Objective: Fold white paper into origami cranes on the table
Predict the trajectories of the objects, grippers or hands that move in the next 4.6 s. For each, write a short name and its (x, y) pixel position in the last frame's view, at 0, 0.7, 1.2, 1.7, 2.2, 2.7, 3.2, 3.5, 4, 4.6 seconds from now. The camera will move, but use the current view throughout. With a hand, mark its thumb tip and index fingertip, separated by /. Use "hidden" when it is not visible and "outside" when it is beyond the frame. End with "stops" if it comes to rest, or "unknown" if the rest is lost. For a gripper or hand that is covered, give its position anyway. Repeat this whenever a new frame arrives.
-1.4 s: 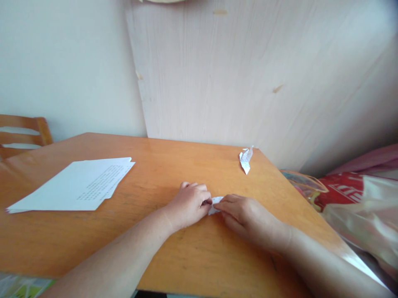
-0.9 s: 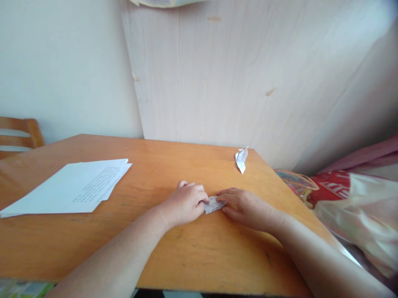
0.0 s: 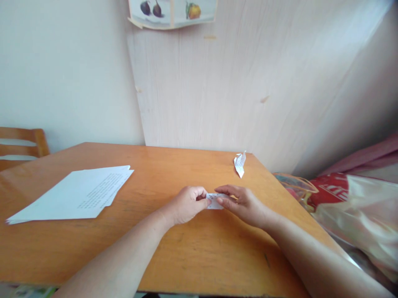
folded white paper crane with printed text: (215, 201) (218, 213) (218, 208) (218, 192) (221, 176) (223, 177) (222, 176) (223, 176) (227, 180) (231, 186)
left hand: (211, 202)/(207, 206) (212, 201)/(206, 212) (211, 197)/(206, 208) (209, 188)/(207, 198) (215, 179)/(215, 185) (226, 189)/(226, 190) (226, 189)/(227, 192) (225, 190)/(227, 192) (229, 194)/(230, 197) (231, 195)/(231, 200)
right hand: (220, 197)/(216, 197) (216, 201)/(219, 211) (219, 197)/(224, 209) (229, 180)/(225, 193) (224, 184)/(217, 188) (225, 183)/(227, 190) (225, 184)/(230, 193) (227, 182)/(229, 191) (229, 182)/(228, 189) (231, 180)/(230, 192)

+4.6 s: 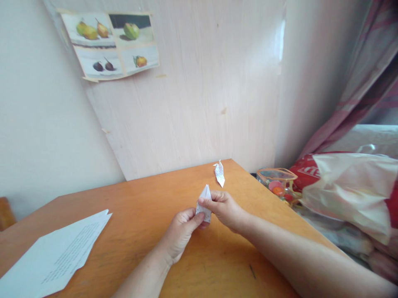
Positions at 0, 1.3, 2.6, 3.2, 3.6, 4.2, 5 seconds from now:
folded white paper crane with printed text: (204, 204) (196, 200) (206, 211) (195, 200) (197, 200) (195, 198) (196, 211)
left hand: (205, 213)/(209, 218) (199, 209)/(203, 213) (204, 214)/(201, 220) (194, 206)/(195, 209) (195, 207)/(197, 209) (193, 208)/(195, 204) (191, 205)/(194, 204)

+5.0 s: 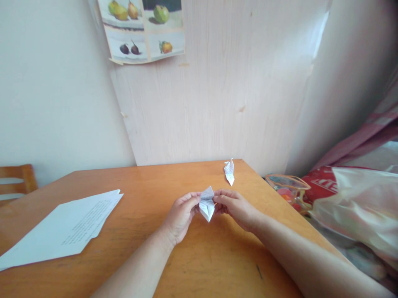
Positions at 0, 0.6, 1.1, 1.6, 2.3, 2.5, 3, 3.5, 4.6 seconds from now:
folded white paper crane with printed text: (207, 204) (204, 195) (204, 196) (206, 207) (208, 223) stops
left hand: (203, 197)/(206, 197) (201, 196)/(204, 197) (201, 202)/(204, 204) (200, 207)/(201, 206) (205, 225)/(208, 215) (205, 226)/(208, 214) (206, 225)/(209, 214) (207, 219)/(209, 209) (205, 210)/(205, 215)
right hand: (214, 199)/(212, 201) (211, 202)/(209, 203) (212, 204)/(212, 204) (215, 213)/(217, 216) (215, 222)/(219, 220) (215, 223)/(216, 221) (213, 218)/(217, 218) (213, 208)/(216, 212) (214, 208)/(216, 213)

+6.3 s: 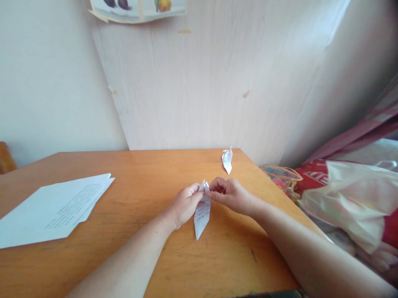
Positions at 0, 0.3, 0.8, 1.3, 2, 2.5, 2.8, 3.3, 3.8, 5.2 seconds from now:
left hand: (206, 194)/(209, 196) (206, 193)/(208, 197) (204, 194)/(203, 200) unknown
right hand: (209, 195)/(210, 196) (212, 196)/(213, 199) (212, 197)/(213, 200) (211, 196)/(216, 201) (213, 197)/(218, 203) (212, 197)/(218, 203) (212, 198)/(218, 204) (213, 199)/(216, 204) (208, 214)/(211, 208) (211, 189)/(211, 191)

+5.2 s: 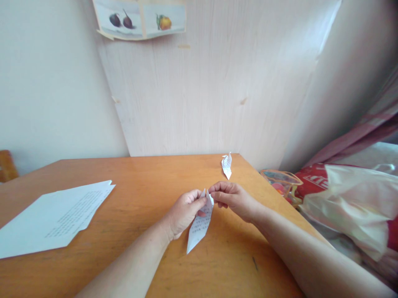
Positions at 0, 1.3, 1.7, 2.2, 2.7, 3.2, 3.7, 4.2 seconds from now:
right hand: (211, 195)/(211, 197) (213, 199)/(213, 196) (216, 199)/(214, 198) (216, 198)/(215, 199) (216, 197)/(216, 200) (216, 199)/(215, 202) (221, 195)/(219, 196) (215, 190)/(219, 198)

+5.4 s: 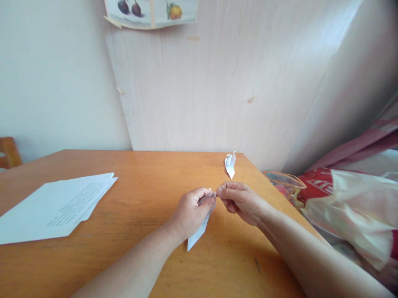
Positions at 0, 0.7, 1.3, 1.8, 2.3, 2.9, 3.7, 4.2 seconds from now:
right hand: (218, 192)/(222, 197) (217, 194)/(221, 197) (219, 193)/(221, 195) (217, 192)/(219, 194) (216, 193)/(216, 191) (217, 200)/(215, 200) stops

